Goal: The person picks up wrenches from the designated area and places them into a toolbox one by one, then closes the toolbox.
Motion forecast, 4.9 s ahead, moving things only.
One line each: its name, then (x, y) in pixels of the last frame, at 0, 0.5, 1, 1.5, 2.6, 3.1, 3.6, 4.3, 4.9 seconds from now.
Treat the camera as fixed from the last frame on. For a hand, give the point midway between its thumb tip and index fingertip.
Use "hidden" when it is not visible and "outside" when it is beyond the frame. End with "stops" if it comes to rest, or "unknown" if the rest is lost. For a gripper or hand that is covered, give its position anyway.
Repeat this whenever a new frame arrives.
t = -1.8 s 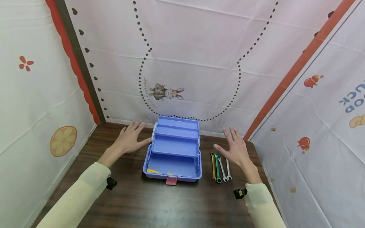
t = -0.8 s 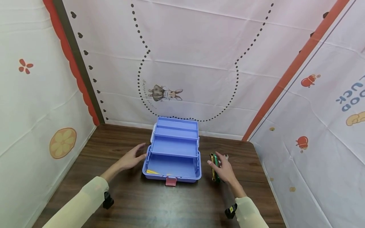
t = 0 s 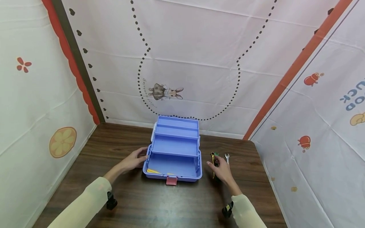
gold ratchet wrench: (213, 165) (210, 165) (208, 163) (210, 163) (215, 158) (210, 151) (199, 148) (183, 147) (180, 148)
right hand: (209, 160) (207, 164) (207, 165) (208, 164) (213, 159) (207, 153) (196, 149) (181, 149) (176, 150)

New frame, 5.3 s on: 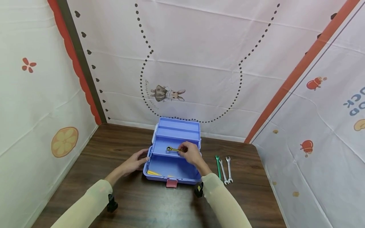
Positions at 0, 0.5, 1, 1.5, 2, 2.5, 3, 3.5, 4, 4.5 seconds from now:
right hand: (176, 152) (176, 152) (176, 151) (176, 151) (181, 148) (199, 152) (212, 157) (216, 162) (216, 166) (216, 166)

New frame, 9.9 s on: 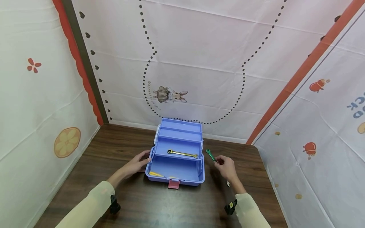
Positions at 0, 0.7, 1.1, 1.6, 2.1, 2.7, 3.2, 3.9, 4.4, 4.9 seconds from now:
green ratchet wrench: (216, 161) (200, 152) (193, 150) (184, 148) (179, 149) (177, 152) (177, 152) (181, 152) stops
right hand: (212, 162) (197, 154) (189, 152) (181, 151) (175, 150) (174, 153) (174, 151) (179, 150) (197, 150) (211, 151)

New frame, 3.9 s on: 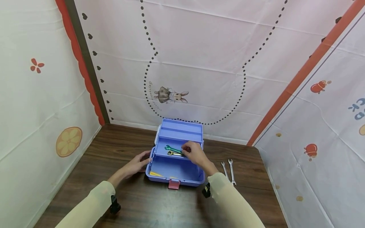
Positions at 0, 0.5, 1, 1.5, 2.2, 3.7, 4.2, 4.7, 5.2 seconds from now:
right hand: (180, 150) (197, 150) (211, 152) (221, 158) (224, 169) (222, 173) (221, 173) (220, 173) (219, 167)

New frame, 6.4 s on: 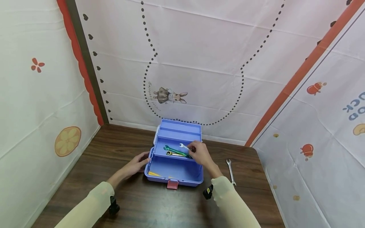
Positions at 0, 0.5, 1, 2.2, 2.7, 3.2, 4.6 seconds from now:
smaller silver open-end wrench: (190, 149) (180, 150) (179, 152) (183, 153) stops
right hand: (186, 150) (176, 149) (173, 151) (208, 154) (225, 163) (231, 172) (230, 174)

